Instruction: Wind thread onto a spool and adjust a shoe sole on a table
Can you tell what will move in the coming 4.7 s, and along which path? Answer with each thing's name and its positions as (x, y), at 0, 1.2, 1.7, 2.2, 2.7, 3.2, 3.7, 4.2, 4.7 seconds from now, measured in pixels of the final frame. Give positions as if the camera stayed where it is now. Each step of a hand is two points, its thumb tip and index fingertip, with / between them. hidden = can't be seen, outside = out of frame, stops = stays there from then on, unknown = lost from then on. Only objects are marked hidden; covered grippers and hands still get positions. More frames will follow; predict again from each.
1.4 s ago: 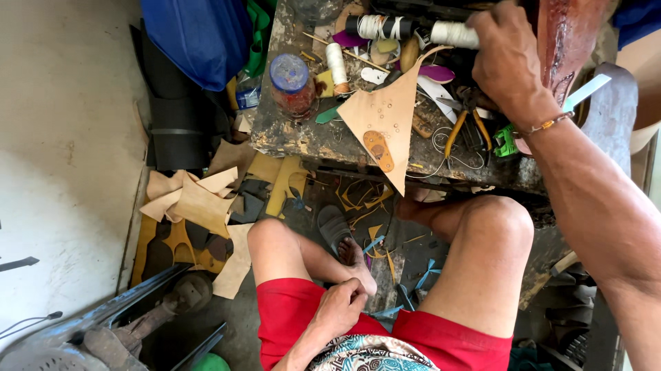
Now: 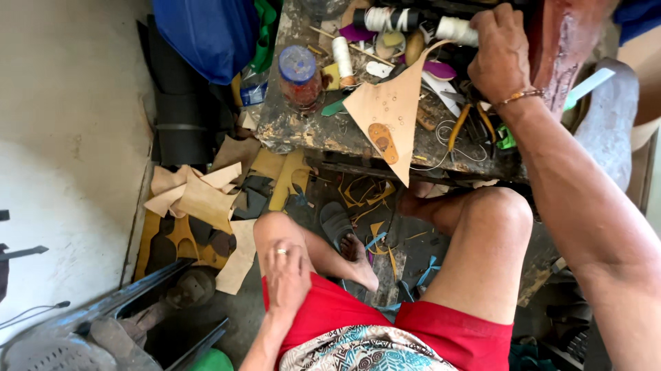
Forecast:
yellow-green leather scraps: (387, 44) (386, 43) (366, 58) (332, 81) (342, 72) (373, 27) (435, 55) (490, 21) (474, 28)
left hand: (306, 257)/(304, 253) (280, 220)/(273, 212) (280, 220)/(275, 213) (282, 221)/(275, 213) (281, 222)/(275, 215) (282, 221)/(276, 213) (286, 220)/(278, 211) (289, 219)/(281, 210) (348, 113)/(354, 108)
right hand: (493, 48)/(479, 28) (384, 40)/(397, 46) (369, 56)/(375, 46) (328, 86)/(333, 63) (343, 76)/(344, 74) (382, 20)/(387, 24) (443, 48)/(440, 48) (501, 13)/(492, 25) (482, 24)/(479, 19)

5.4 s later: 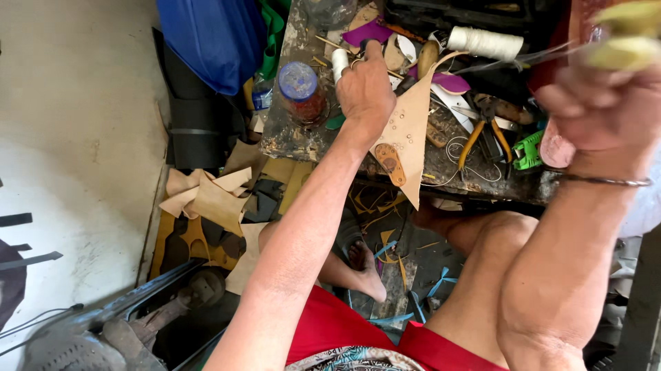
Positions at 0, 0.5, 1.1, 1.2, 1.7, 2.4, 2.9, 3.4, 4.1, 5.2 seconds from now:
black tube spool with white thread: (369, 47) (371, 60) (296, 158) (294, 174) (322, 364) (426, 340) outside outside outside (420, 357)
yellow-green leather scraps: (626, 37) (468, 34) (413, 43) stops
left hand: (376, 86)/(378, 63) (367, 92)/(349, 66) (335, 162)/(327, 129) (337, 169)/(329, 135) (385, 307)/(376, 212) (340, 290)/(363, 289) (382, 338)/(380, 297) (344, 267)/(358, 266) (404, 333)/(409, 334) (402, 337)/(398, 338)
right hand: (607, 58)/(610, 68) (489, 22)/(494, 17) (420, 45)/(420, 36) (414, 61)/(412, 62) (412, 254)/(415, 206) (458, 279)/(467, 232) (433, 343)/(427, 305) (392, 353)/(395, 315) (424, 325)/(438, 296) (422, 318)/(431, 301)

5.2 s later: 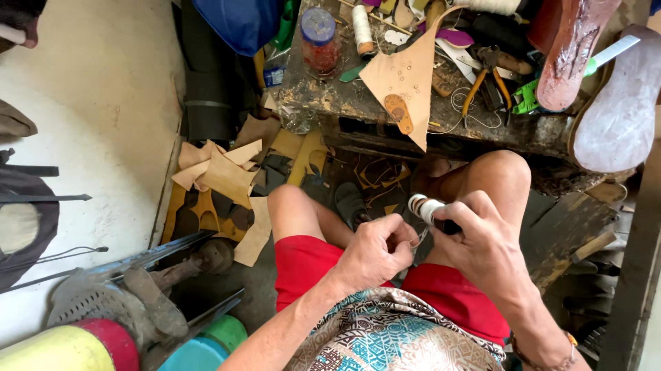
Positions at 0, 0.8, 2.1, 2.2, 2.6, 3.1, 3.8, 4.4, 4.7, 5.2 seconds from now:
black tube spool with white thread: (432, 212) (418, 246) (412, 258) (411, 252) (403, 233) (390, 229) (374, 189) (391, 7) (395, 16) (399, 20)
green utility knife: (529, 97) (529, 97) (529, 97) (529, 97) (529, 97) (607, 59) (488, 4) (446, 115) (443, 134) (446, 143)
left hand: (412, 245)/(408, 246) (394, 221)/(395, 226) (422, 266)/(407, 246) (422, 258)/(406, 240) (409, 231)/(401, 224) (390, 225)/(383, 220) (368, 185)/(365, 181) (395, 13)/(381, 9) (406, 19)/(395, 16) (412, 23)/(405, 19)
right hand: (429, 234)/(437, 216) (439, 250)/(447, 237) (446, 259)/(433, 233) (453, 251)/(437, 224) (622, 69)/(625, 61) (619, 41)/outside outside (460, 50)/(484, 30) (434, 96)/(449, 62) (437, 103)/(455, 66)

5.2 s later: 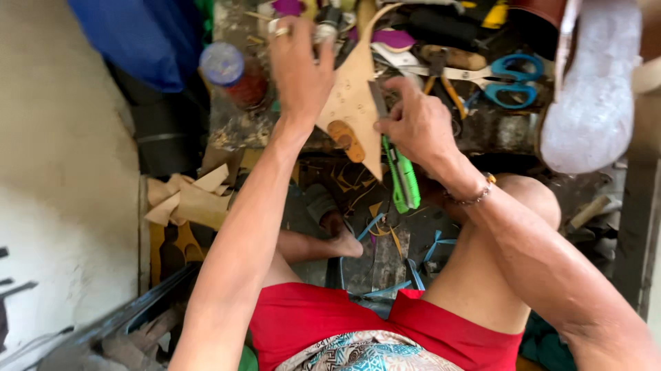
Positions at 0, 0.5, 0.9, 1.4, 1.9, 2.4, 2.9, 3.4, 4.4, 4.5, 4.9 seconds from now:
green utility knife: (399, 168) (394, 179) (366, 163) (356, 151) (355, 133) (355, 22) stops
reddish-brown leather sandal: (553, 26) (553, 26) (553, 26) (553, 26) (553, 26) (553, 26) (553, 26) (582, 10) (590, 11) (593, 9) (600, 29)
left hand: (334, 38)/(327, 33) (380, 188)/(392, 176) (357, 168)/(380, 172) (338, 155)/(365, 167) (337, 134)/(370, 150) (336, 38)/(335, 22) (306, 200)/(311, 185) (255, 256)/(243, 240) stops
right hand: (382, 124)/(395, 77) (391, 114)/(399, 98) (364, 135)/(357, 126) (348, 161)/(338, 120) (355, 175)/(349, 85) (392, 114)/(400, 70) (591, 25)/outside (515, 62)/(608, 13) (536, 33)/(653, 18) (550, 31)/(638, 24) outside/(655, 31)

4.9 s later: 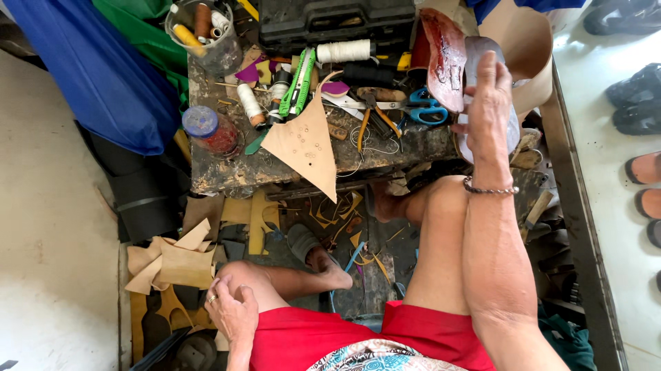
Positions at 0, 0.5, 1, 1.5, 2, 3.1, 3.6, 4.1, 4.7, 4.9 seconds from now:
left hand: (240, 289)/(229, 277) (242, 280)/(225, 267) (240, 276)/(223, 265) stops
right hand: (491, 59)/(498, 60) (327, 174)/(325, 178) (431, 101)/(424, 100) (422, 98)/(412, 100) (427, 97)/(418, 97) (414, 116)/(409, 126) (440, 136)/(455, 121) (459, 117)/(466, 111) (462, 122)/(468, 121) (463, 121)/(467, 122)

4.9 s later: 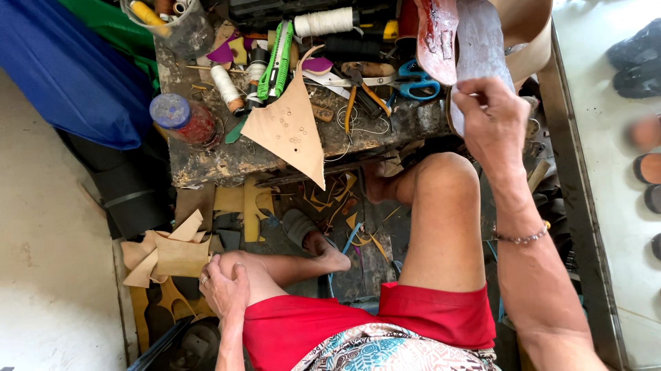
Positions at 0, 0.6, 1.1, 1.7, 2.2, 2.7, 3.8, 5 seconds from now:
grey-purple shoe sole: (481, 52) (481, 52) (481, 52) (481, 52) (486, 77) (531, 138) (299, 286) (299, 298)
left hand: (236, 267)/(217, 257) (235, 268)/(217, 257) (234, 270)/(215, 261) (234, 272)/(214, 262) (232, 277)/(212, 267) (316, 270)/(320, 249) (238, 280)/(244, 254) (266, 289)/(270, 259)
right hand: (455, 95)/(459, 96) (513, 150)/(516, 159) (476, 148)/(496, 134) (440, 218)/(439, 200) (493, 124)/(483, 125) (549, 195)/(545, 189) (415, 219)/(414, 209) (439, 205)/(409, 206)

